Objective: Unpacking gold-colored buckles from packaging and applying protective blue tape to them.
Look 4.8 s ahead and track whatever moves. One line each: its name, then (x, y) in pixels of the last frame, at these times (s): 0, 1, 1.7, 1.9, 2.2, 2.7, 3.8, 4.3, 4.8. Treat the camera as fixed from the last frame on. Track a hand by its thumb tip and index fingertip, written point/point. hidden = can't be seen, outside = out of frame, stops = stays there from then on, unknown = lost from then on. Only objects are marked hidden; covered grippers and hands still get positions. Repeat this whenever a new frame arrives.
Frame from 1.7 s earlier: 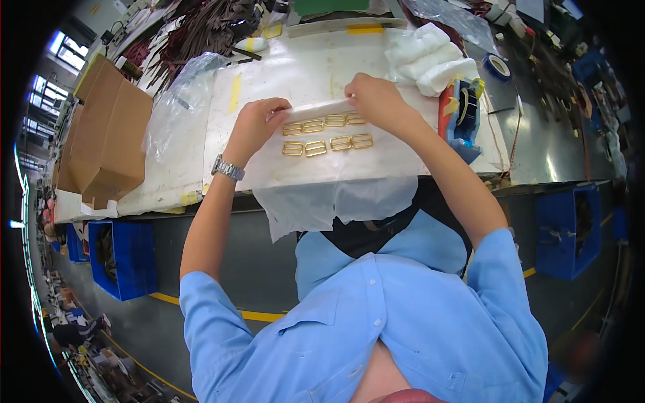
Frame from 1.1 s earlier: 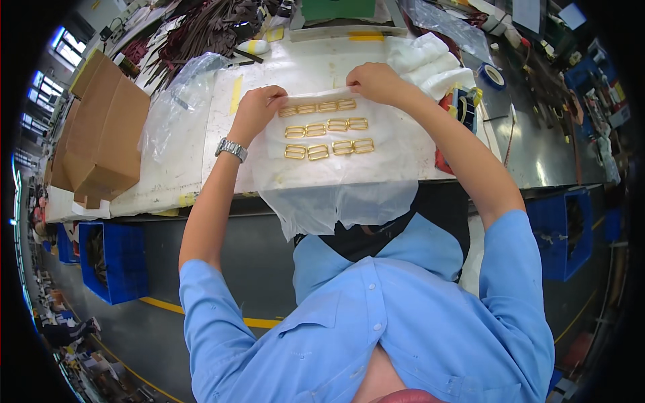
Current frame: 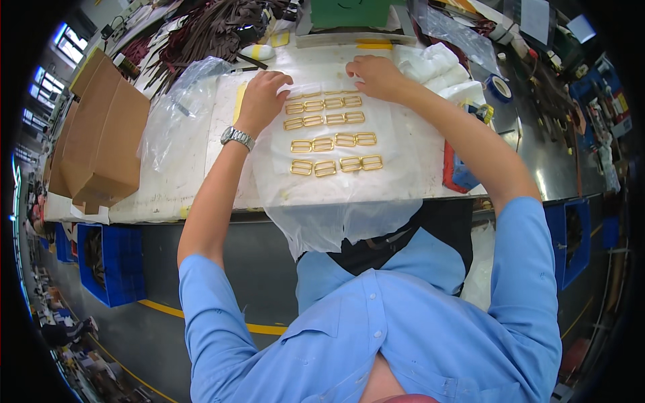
white wrapping sheet with rows of gold buckles: (335, 161) (335, 160) (333, 154) (336, 154) (335, 153) (334, 160) (342, 146) stops
gold buckle: (372, 162) (372, 162) (372, 162) (372, 162) (372, 162) (372, 162) (372, 162) (372, 162) (412, 151)
left hand: (287, 88)/(290, 81) (283, 81)/(279, 79) (279, 181)/(264, 187) (272, 179)/(260, 187) (277, 179)/(263, 188) (269, 195)/(253, 206) (241, 211)/(237, 216) (365, 190)/(365, 186) (359, 185)/(363, 180)
right hand: (358, 80)/(355, 77) (365, 66)/(363, 64) (410, 203)/(393, 185) (404, 204)/(390, 185) (397, 181)/(381, 152) (412, 189)/(403, 175) (446, 231)/(434, 217) (470, 229)/(457, 227) (491, 225)/(481, 217)

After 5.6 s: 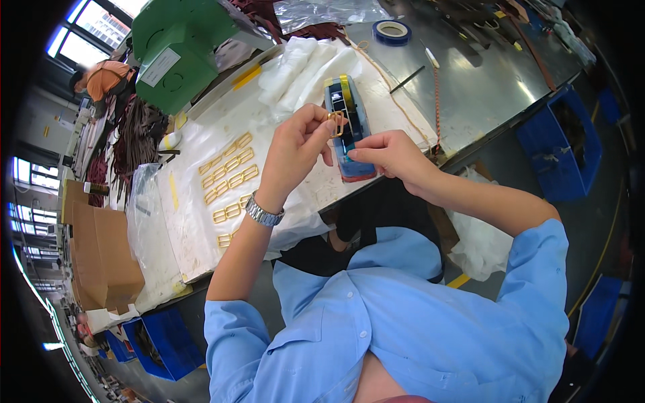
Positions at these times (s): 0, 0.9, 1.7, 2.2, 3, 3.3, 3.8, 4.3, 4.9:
gold buckle: (336, 124) (341, 171) (353, 223) (357, 226) (357, 223) (358, 222) (361, 224) (360, 223) (362, 214)
strip of blue tape: (348, 154) (356, 208) (354, 203) (356, 203) (355, 197) (355, 197) (357, 198) (357, 196) (358, 192)
left hand: (334, 120)/(333, 126) (335, 173)/(336, 174) (347, 227)/(348, 224) (354, 228)/(355, 227) (351, 220)/(352, 219) (351, 220)/(354, 220) (350, 211)/(353, 215) (357, 214)/(364, 218) (356, 210)/(358, 216)
right hand: (348, 153)/(349, 155) (362, 233)/(359, 235) (362, 232)/(354, 230) (362, 235)/(352, 229) (368, 219)/(358, 228) (369, 220)/(357, 225) (371, 223)/(358, 228) (371, 222)/(356, 231) (360, 233)/(354, 198)

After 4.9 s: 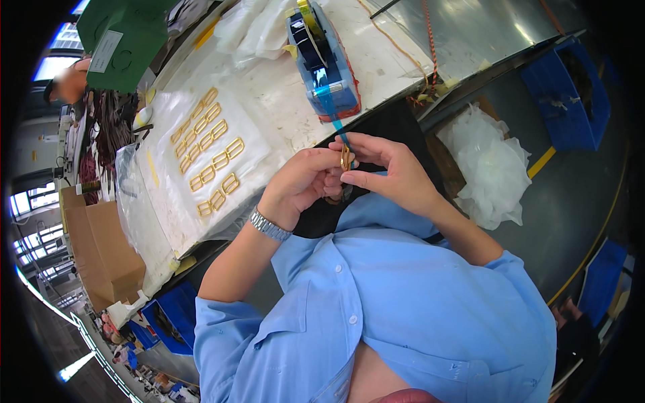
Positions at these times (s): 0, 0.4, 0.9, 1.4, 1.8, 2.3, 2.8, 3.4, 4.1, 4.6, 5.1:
gold buckle: (347, 158) (347, 150) (341, 143) (335, 131) (332, 120) (334, 123) (335, 121) (327, 114) (325, 115) (323, 116) (344, 147)
strip of blue tape: (341, 132) (342, 128) (339, 128) (335, 126) (331, 116) (333, 120) (334, 118) (326, 112) (323, 111) (321, 110) (344, 140)
left hand: (342, 153)/(345, 161) (344, 165)/(346, 170) (340, 157)/(340, 151) (335, 126)/(335, 141) (336, 123)/(331, 139) (328, 149)/(321, 143) (332, 142)/(327, 149) (331, 133)/(319, 148) (324, 117)/(306, 136) (318, 105)/(300, 127) (338, 143)/(327, 155)
right hand: (346, 181)/(337, 140) (344, 165)/(338, 140) (347, 150)/(332, 146) (344, 152)/(331, 139) (333, 140)/(326, 120) (332, 134)/(327, 122) (328, 133)/(330, 125) (330, 119)/(321, 121) (339, 115)/(319, 115) (335, 104)/(314, 108) (357, 138)/(338, 140)

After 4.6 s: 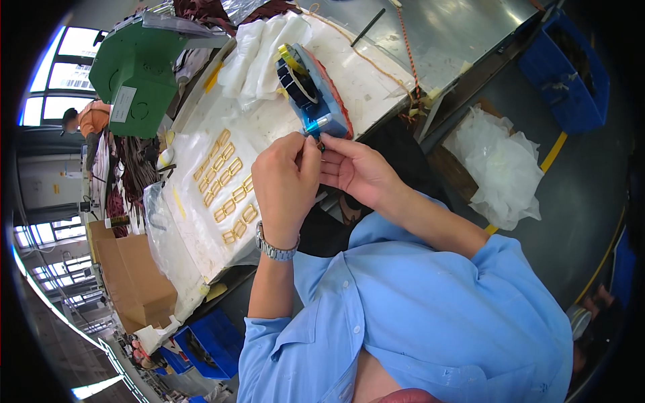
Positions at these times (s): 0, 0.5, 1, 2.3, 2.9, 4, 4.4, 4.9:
gold buckle: (321, 146) (346, 171) (350, 206) (302, 146) (293, 150) stops
gold buckle: (249, 214) (249, 214) (249, 214) (249, 214) hidden (242, 201) (330, 195) (341, 184)
strip of blue tape: (319, 141) (345, 165) (351, 203) (302, 146) (293, 150) stops
strip of blue tape: hidden hidden hidden (322, 118) (351, 158) (342, 163) stops
left hand: (311, 138)/(299, 159) (336, 168)/(329, 181) (337, 199)/(339, 213) (295, 130)/(290, 116) (294, 76)/(287, 59) (243, 213)/(240, 209) (324, 200)/(328, 195) (337, 186)/(340, 187)
right hand: (329, 134)/(311, 140) (354, 162)/(339, 166) (352, 201)/(344, 204) (323, 117)/(329, 113) (359, 186)/(357, 190) (355, 188)/(347, 187) (354, 192)/(345, 188) (352, 195)/(341, 184)

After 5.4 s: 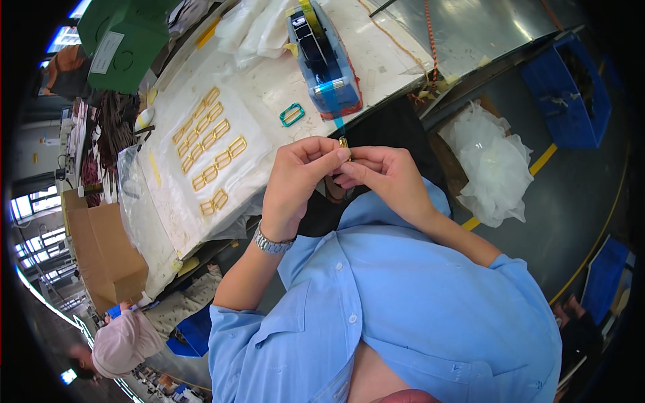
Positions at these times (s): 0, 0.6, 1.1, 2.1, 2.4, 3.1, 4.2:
gold buckle: (344, 148) (348, 145) (344, 150) (344, 129) (339, 130) (334, 109) (342, 112)
strip of blue tape: (340, 127) (342, 126) (339, 127) (340, 117) (336, 118) (329, 106) (331, 112)
left hand: (344, 151)/(345, 153) (351, 150)/(351, 147) (339, 143)/(345, 151) (335, 145)/(332, 153) (337, 150)/(335, 140) (332, 113)/(333, 126) (321, 106)/(323, 130)
right hand: (347, 165)/(338, 156) (352, 164)/(341, 154) (352, 170)/(343, 138) (341, 150)/(333, 125) (337, 147)/(329, 131) (333, 127)/(321, 112) (331, 130)/(324, 104)

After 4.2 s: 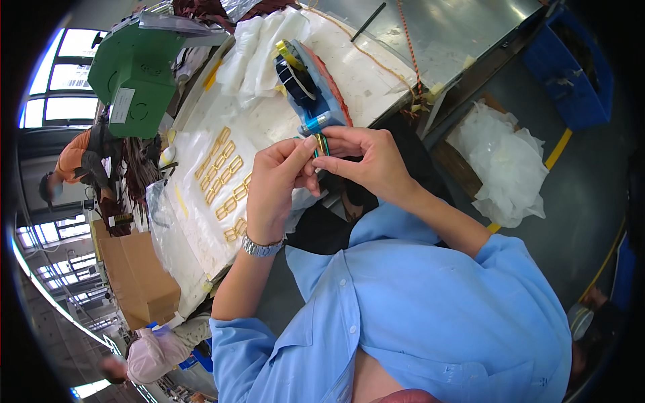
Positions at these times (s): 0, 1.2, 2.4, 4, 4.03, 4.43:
gold buckle: (321, 147) (328, 151) (331, 137) (290, 145) (287, 146) hidden
strip of blue tape: (321, 144) (329, 149) (330, 135) (290, 145) (287, 146) hidden
left hand: (312, 140)/(318, 160) (321, 146)/(320, 162) (333, 157)/(324, 139) (291, 156)/(281, 142) (291, 154)/(281, 140) (312, 111)/(311, 96)
right hand: (322, 161)/(315, 137) (321, 163)/(322, 142) (327, 150)/(326, 152) (335, 116)/(333, 106) (330, 115)/(332, 106) (331, 108)/(334, 105)

